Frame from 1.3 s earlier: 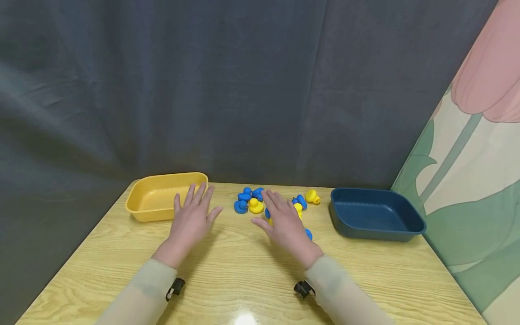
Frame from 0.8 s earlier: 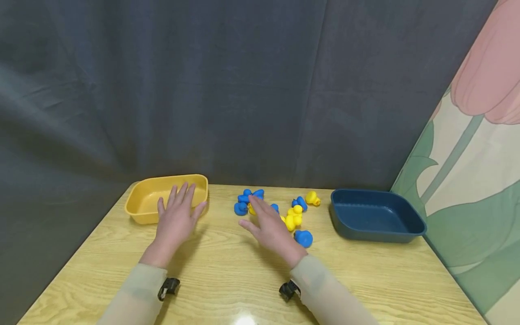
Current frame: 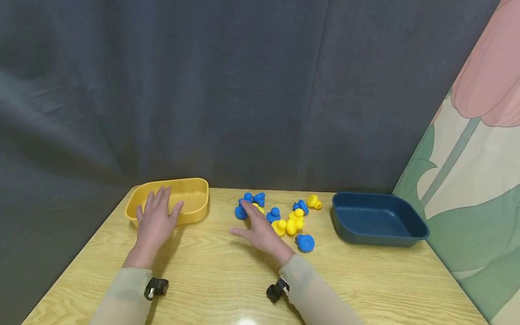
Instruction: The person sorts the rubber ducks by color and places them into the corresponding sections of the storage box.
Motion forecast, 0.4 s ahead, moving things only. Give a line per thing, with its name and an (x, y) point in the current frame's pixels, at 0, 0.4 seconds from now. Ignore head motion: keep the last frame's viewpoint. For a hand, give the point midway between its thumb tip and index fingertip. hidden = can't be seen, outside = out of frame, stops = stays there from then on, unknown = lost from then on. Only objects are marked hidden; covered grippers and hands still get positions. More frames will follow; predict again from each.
left hand: (181, 194) (164, 194)

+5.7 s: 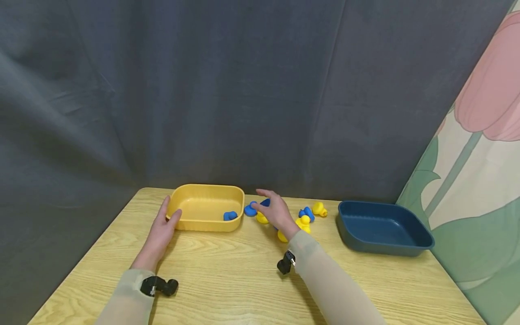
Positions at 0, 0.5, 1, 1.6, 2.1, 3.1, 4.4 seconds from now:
blue rubber duck: (250, 209) (250, 209) (250, 209) (250, 209) (251, 212) (258, 203) (237, 201)
right hand: (260, 197) (259, 200) (258, 203) (257, 205) (259, 208) (267, 200) (248, 199)

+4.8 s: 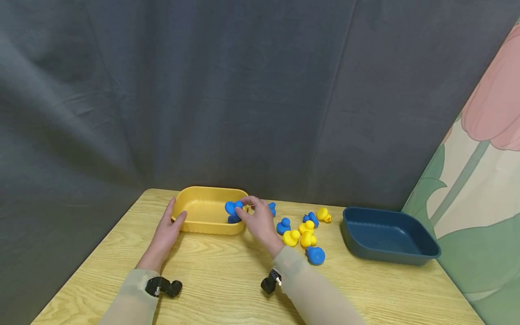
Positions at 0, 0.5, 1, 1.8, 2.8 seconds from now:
blue rubber duck: (233, 208) (227, 210) (211, 219) stops
right hand: (244, 206) (237, 208) (236, 208) (243, 202) (276, 195)

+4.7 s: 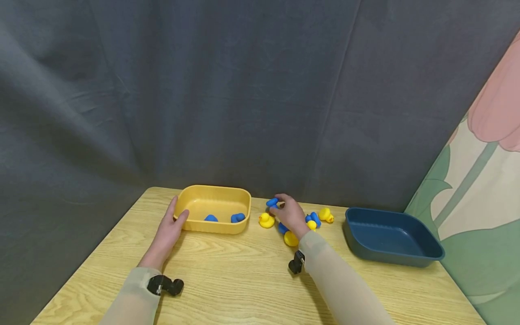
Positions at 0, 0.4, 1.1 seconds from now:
blue rubber duck: (273, 203) (269, 197) (250, 196)
right hand: (279, 203) (275, 197) (257, 197)

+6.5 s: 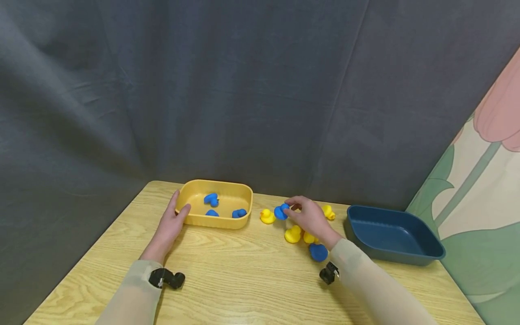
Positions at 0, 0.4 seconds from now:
blue rubber duck: (282, 211) (269, 207)
right hand: (290, 209) (278, 203)

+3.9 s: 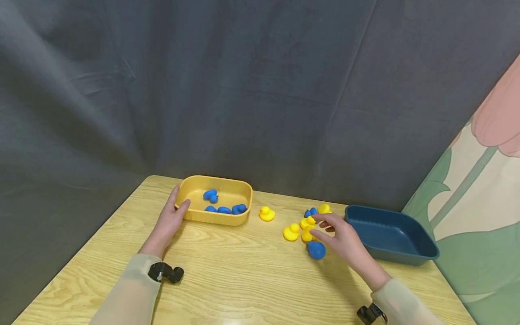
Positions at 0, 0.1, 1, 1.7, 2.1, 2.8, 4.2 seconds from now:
blue rubber duck: (316, 250) (316, 250) (316, 250) (316, 250) (316, 250) (317, 250) (288, 213)
right hand: (318, 226) (319, 229) (322, 247) (321, 252) (320, 251) (322, 251) (296, 215)

